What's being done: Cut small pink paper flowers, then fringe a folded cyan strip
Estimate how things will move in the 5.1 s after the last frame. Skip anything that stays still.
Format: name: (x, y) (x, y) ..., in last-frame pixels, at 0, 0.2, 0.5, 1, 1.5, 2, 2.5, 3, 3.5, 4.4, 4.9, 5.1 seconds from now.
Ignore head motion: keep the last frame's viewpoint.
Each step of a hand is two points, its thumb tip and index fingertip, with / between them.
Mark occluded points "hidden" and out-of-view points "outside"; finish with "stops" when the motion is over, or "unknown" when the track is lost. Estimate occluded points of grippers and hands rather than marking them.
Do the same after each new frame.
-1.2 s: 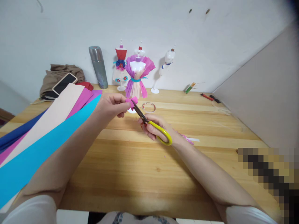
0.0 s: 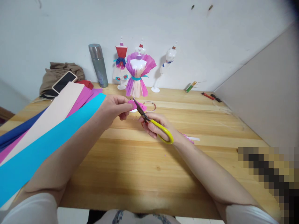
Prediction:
right hand: (146, 123)/(142, 124) (147, 123)/(144, 126) (148, 124)/(142, 125) (146, 123)/(143, 124) (147, 123)/(142, 124) (146, 124)/(142, 125) (145, 125)/(142, 126) (142, 126)/(142, 125) (144, 125)/(142, 126) (144, 126)/(143, 125) (142, 127)/(143, 125) (142, 129)/(143, 126)

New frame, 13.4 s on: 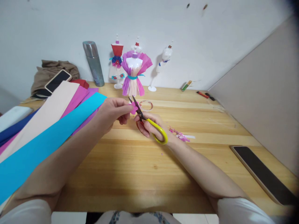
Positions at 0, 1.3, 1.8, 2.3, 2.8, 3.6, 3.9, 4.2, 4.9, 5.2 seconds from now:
scissors with yellow and red handles: (147, 121) (147, 122) (147, 122) (147, 124) (147, 123) (148, 123) (148, 123) (147, 124) (130, 153) (126, 160)
small pink paper flower: (134, 109) (131, 109) (129, 109) (129, 110) (128, 110) (127, 110) (127, 111) (127, 112) (133, 110) (134, 110)
pink paper offcut: hidden hidden hidden hidden hidden hidden hidden (127, 118) (128, 129) (128, 129)
left hand: (134, 109)/(129, 115) (130, 108)/(126, 113) (131, 108)/(125, 112) (131, 110)/(127, 114) (131, 110)/(126, 114) (129, 111)/(126, 115) (126, 112)/(126, 116) (125, 112)/(124, 117) (135, 110)/(127, 116) (135, 110)/(128, 116)
right hand: (143, 122)/(137, 124) (140, 126)/(137, 125) (142, 125)/(138, 125) (141, 126)/(137, 126) (140, 127)/(138, 126) (140, 128)/(139, 128) (140, 127)/(139, 129) (140, 127)/(140, 131) unknown

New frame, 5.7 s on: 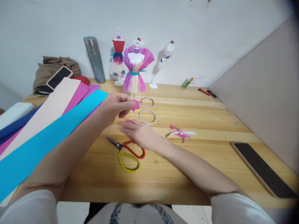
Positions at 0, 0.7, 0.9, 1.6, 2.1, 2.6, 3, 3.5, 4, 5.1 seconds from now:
small pink paper flower: (135, 105) (141, 111) (142, 115) (142, 111) (142, 114) (144, 112) (144, 113) (142, 113) (143, 113) (141, 116)
pink paper offcut: (128, 123) (172, 141) stops
left hand: (137, 105)/(130, 111) (144, 111)/(138, 115) (146, 116)/(137, 120) (148, 117)/(141, 117) (143, 121)/(140, 122) (147, 113)/(139, 120) (144, 114)/(138, 119) (147, 109)/(137, 117) (144, 112)/(137, 117) (145, 113)/(136, 119)
right hand: (128, 135)/(120, 135) (145, 108)/(142, 113) (141, 114)/(145, 116) (143, 108)/(147, 113) (142, 112)/(143, 113) (143, 108)/(146, 111) (144, 108)/(144, 113) (142, 110)/(145, 113) (147, 103)/(146, 114) (140, 113)/(145, 115)

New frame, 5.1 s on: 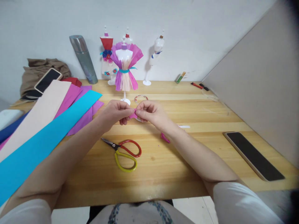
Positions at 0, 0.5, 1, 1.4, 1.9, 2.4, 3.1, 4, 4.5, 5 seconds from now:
scissors with yellow and red handles: (122, 151) (122, 151) (122, 151) (122, 151) (122, 151) (122, 147) (139, 124) (153, 107) stops
small pink paper flower: (133, 114) (131, 113) (136, 110) (136, 111) (133, 107) (132, 103) (127, 97) (137, 109) (136, 110) (135, 105)
left hand: (138, 111)/(129, 117) (133, 102)/(132, 118) (139, 110)/(131, 117) (140, 105)/(130, 119) (137, 110)/(130, 117) (134, 104)/(129, 114) (131, 97)/(125, 112) (141, 111)/(138, 121) (139, 111)/(137, 118) (140, 104)/(134, 112)
right hand: (133, 111)/(138, 113) (135, 114)/(133, 118) (144, 103)/(138, 107) (133, 111)/(140, 115) (126, 130)/(132, 130) (126, 155)/(115, 143) (125, 125)/(127, 120) (136, 109)/(142, 102) (135, 112)/(140, 102) (139, 107)/(138, 105)

